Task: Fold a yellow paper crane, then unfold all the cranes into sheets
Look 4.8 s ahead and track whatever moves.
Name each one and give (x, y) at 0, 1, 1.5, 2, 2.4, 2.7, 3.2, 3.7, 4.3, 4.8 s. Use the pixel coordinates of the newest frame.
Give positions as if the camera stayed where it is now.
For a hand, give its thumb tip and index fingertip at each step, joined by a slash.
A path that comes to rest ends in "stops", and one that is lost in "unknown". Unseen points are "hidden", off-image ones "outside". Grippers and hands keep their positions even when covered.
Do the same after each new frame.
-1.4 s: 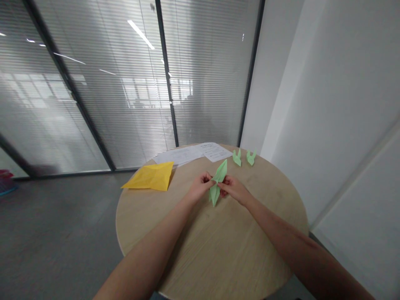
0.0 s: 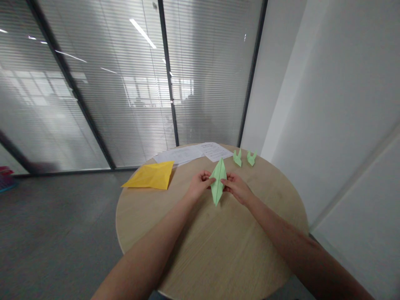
left hand: (217, 179)/(211, 178) (215, 183)/(214, 180) (214, 180)/(212, 177) (213, 181)/(210, 177) (211, 179)/(210, 176) (211, 176)/(208, 174) (209, 177)/(211, 176) stops

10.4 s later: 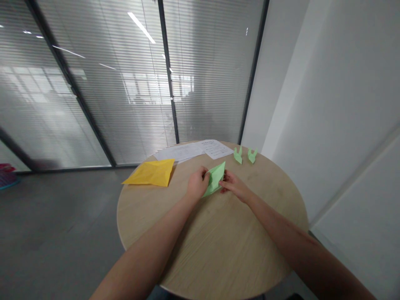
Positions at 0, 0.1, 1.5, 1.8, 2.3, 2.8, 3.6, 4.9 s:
green paper crane: (215, 179) (215, 179) (214, 179) (215, 178) (215, 176) (216, 176) (214, 188) (212, 185)
right hand: (218, 183)/(216, 174) (218, 183)/(216, 174) (220, 184)/(218, 176) (223, 177)/(220, 175) (226, 175)/(224, 174) (228, 175)/(226, 174) (223, 182)/(221, 183) (221, 180)/(220, 181)

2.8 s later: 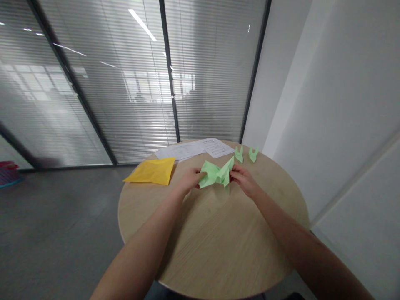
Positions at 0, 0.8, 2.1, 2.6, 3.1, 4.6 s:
green paper crane: (217, 174) (215, 187) (212, 183) (212, 181) (215, 180) (217, 182)
left hand: (207, 174)/(208, 178) (211, 178)/(217, 175) (202, 169)/(206, 169) (202, 166)/(203, 167) (203, 165)/(205, 166) (212, 176)/(211, 179)
right hand: (229, 173)/(226, 173) (224, 181)/(222, 181) (221, 179)/(221, 180) (225, 176)/(224, 177) (226, 174)/(226, 174) (222, 176)/(223, 160)

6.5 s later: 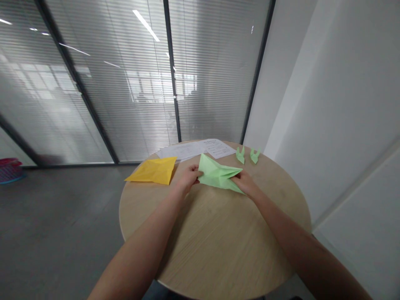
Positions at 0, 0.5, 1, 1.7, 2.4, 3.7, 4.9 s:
left hand: (204, 174)/(205, 169) (202, 171)/(197, 170) (203, 172)/(204, 167) (203, 172)/(205, 166) (201, 169)/(202, 163) unknown
right hand: (227, 176)/(226, 174) (233, 178)/(230, 176) (225, 176)/(229, 171) (237, 168)/(233, 168) (235, 169)/(237, 171) (227, 180)/(224, 179) (225, 182)/(222, 181)

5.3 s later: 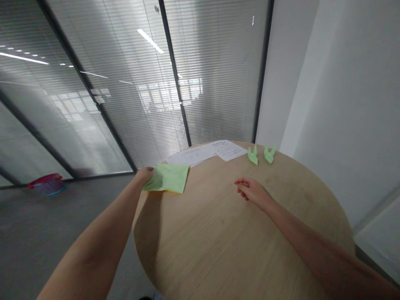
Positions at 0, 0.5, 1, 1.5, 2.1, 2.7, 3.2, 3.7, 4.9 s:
green paper crane: (253, 157) (253, 157) (253, 157) (253, 157) (253, 157) (253, 157) (251, 155) (248, 157) (219, 195)
left hand: (154, 174)/(153, 170) (161, 170)/(163, 165) (181, 175)/(178, 169) (180, 175)/(179, 169) (221, 184)/(222, 183) (220, 190)/(223, 183) (221, 189)/(223, 185) (220, 188)/(222, 185) (213, 184)/(219, 179)
right hand: (238, 187)/(235, 185) (239, 188)/(235, 186) (238, 188)/(233, 186) (235, 188)/(232, 187) (237, 184)/(234, 183) (255, 167)/(253, 163) (255, 163)/(256, 160) (252, 163)/(252, 164) unknown

